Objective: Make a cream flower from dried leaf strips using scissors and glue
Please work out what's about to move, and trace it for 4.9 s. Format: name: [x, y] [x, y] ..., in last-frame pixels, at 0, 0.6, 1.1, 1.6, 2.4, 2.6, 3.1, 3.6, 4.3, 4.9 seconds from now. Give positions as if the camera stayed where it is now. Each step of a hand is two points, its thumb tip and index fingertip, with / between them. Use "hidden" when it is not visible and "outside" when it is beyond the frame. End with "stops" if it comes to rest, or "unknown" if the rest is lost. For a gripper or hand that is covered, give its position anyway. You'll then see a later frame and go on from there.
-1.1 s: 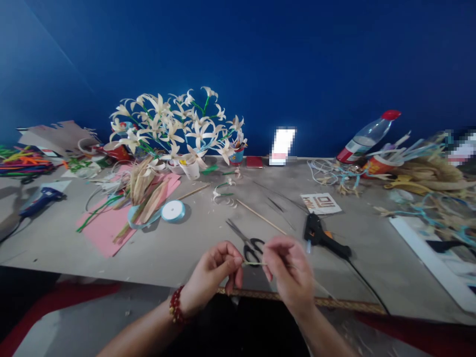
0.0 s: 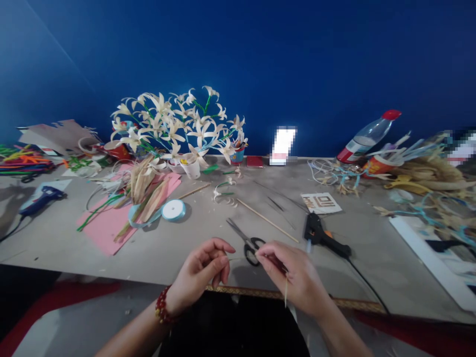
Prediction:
thin cream dried leaf strip: [284, 278] [252, 254] [249, 259] [243, 255] [249, 269] [245, 260] [244, 256] [245, 259] [249, 256] [250, 263]
left hand: [228, 254]/[231, 255] [235, 258]/[244, 254] [233, 254]/[241, 251] [236, 258]/[247, 257] [243, 251]/[242, 265] [240, 253]/[241, 259] [240, 256]/[242, 258] [240, 254]/[240, 256] [243, 257]/[250, 259] [240, 246]/[241, 253]
right hand: [262, 257]/[259, 262] [254, 257]/[254, 261] [248, 259]/[252, 263] [243, 259]/[248, 265] [254, 259]/[250, 263] [253, 261]/[247, 265] [247, 261]/[247, 267] [249, 262]/[251, 265] [253, 256]/[250, 258] [259, 267]/[257, 268]

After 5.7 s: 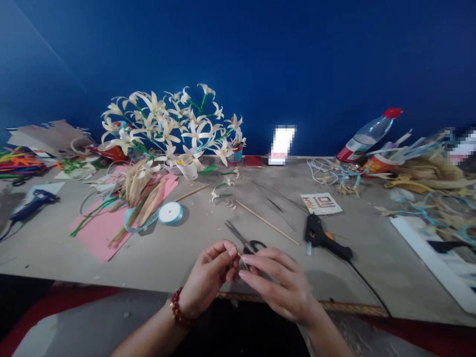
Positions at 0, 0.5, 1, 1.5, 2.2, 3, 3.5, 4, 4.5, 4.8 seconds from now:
thin cream dried leaf strip: [242, 259] [251, 271] [247, 274] [247, 263] [247, 265] [245, 264] [247, 265] [253, 265] [249, 262] [249, 264]
left hand: [236, 248]/[236, 256] [239, 259]/[241, 267] [228, 248]/[231, 253] [227, 258]/[232, 265] [232, 258]/[235, 266] [243, 266]/[244, 277] [245, 269]/[249, 280] [244, 265]/[244, 278] [244, 263]/[244, 270] [245, 271]/[254, 260]
right hand: [255, 274]/[238, 277] [267, 257]/[261, 269] [250, 278]/[248, 267] [272, 266]/[269, 262] [263, 256]/[259, 243] [256, 270]/[244, 261] [253, 267]/[243, 269] [275, 252]/[267, 263] [255, 267]/[251, 271] [255, 263]/[253, 270]

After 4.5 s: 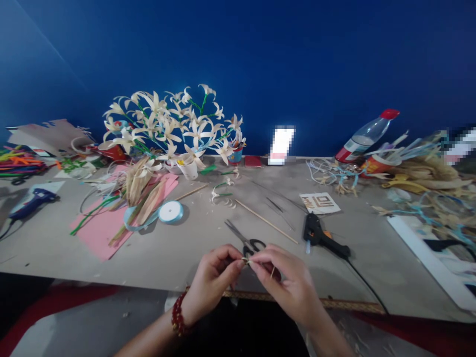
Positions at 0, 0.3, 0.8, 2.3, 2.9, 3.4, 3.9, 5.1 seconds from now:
left hand: [244, 261]/[243, 268] [245, 269]/[254, 257] [243, 266]/[250, 262] [251, 266]/[251, 263] [241, 264]/[244, 266] [241, 265]/[245, 268] [236, 263]/[245, 266] [230, 261]/[239, 261]
right hand: [255, 264]/[251, 268] [255, 260]/[253, 267] [257, 256]/[255, 262] [263, 254]/[260, 263] [263, 258]/[260, 265] [263, 257]/[260, 263] [267, 261]/[263, 266] [261, 273]/[258, 277]

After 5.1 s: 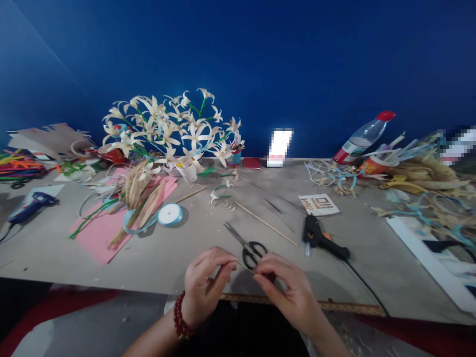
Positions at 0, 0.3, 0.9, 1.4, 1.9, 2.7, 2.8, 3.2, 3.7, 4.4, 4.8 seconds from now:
thin cream dried leaf strip: [245, 267] [250, 263] [240, 261] [243, 253] [247, 249] [249, 260] [246, 259] [245, 257] [244, 256] stops
left hand: [229, 264]/[237, 264] [235, 265]/[243, 264] [233, 258]/[240, 256] [236, 254]/[245, 253] [239, 256]/[251, 251] [230, 255]/[235, 260] [228, 255]/[233, 260] [229, 252]/[232, 257] [226, 249]/[228, 253] stops
right hand: [260, 276]/[257, 280] [279, 254]/[273, 243] [248, 263]/[248, 271] [246, 257]/[246, 265] [251, 252]/[250, 262] [275, 210]/[275, 211] [271, 210]/[273, 208] [270, 212]/[271, 203] unknown

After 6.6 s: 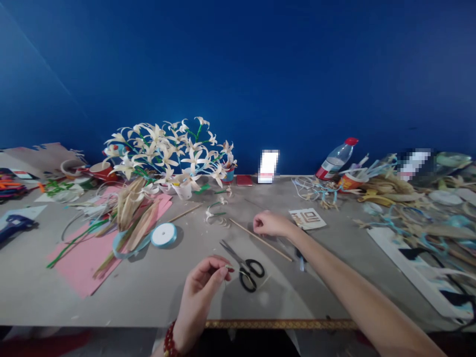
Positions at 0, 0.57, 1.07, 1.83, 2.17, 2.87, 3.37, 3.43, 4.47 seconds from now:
thin cream dried leaf strip: [240, 273] [240, 273] [241, 274] [239, 273] [235, 269] [237, 271] [240, 269] [241, 266] [240, 256]
short thin wire: [257, 224] hidden hidden [255, 223] [234, 281] [237, 274] [243, 277] [240, 283] [236, 282]
left hand: [225, 266]/[226, 270] [225, 267]/[227, 271] [225, 268]/[227, 272] [223, 266]/[224, 270] [227, 263]/[229, 266] [229, 273]/[235, 276] [231, 267]/[232, 270] stops
right hand: [258, 230]/[258, 232] [253, 232]/[252, 224] [256, 232]/[255, 224] [260, 228]/[259, 233] [247, 289]/[244, 298] [245, 276]/[243, 283] [248, 281]/[245, 285] [245, 286]/[244, 293] [236, 282]/[240, 293]

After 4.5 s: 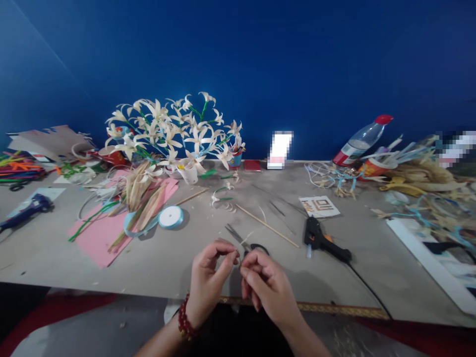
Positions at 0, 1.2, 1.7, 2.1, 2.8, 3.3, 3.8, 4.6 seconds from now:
thin cream dried leaf strip: [245, 241] [243, 241] [248, 245] [249, 251] [241, 257] [241, 259] [244, 273] [252, 267]
left hand: [233, 253]/[234, 254] [236, 253]/[236, 256] [236, 255]/[239, 260] [239, 256]/[242, 262] [235, 256]/[238, 260] [240, 256]/[241, 264] [248, 263]/[244, 275] [250, 268]/[250, 273]
right hand: [240, 265]/[244, 275] [239, 262]/[238, 269] [245, 265]/[239, 267] [256, 260]/[245, 253] [252, 265]/[241, 259] [244, 258]/[246, 260] [249, 268]/[249, 263] [253, 266]/[255, 264]

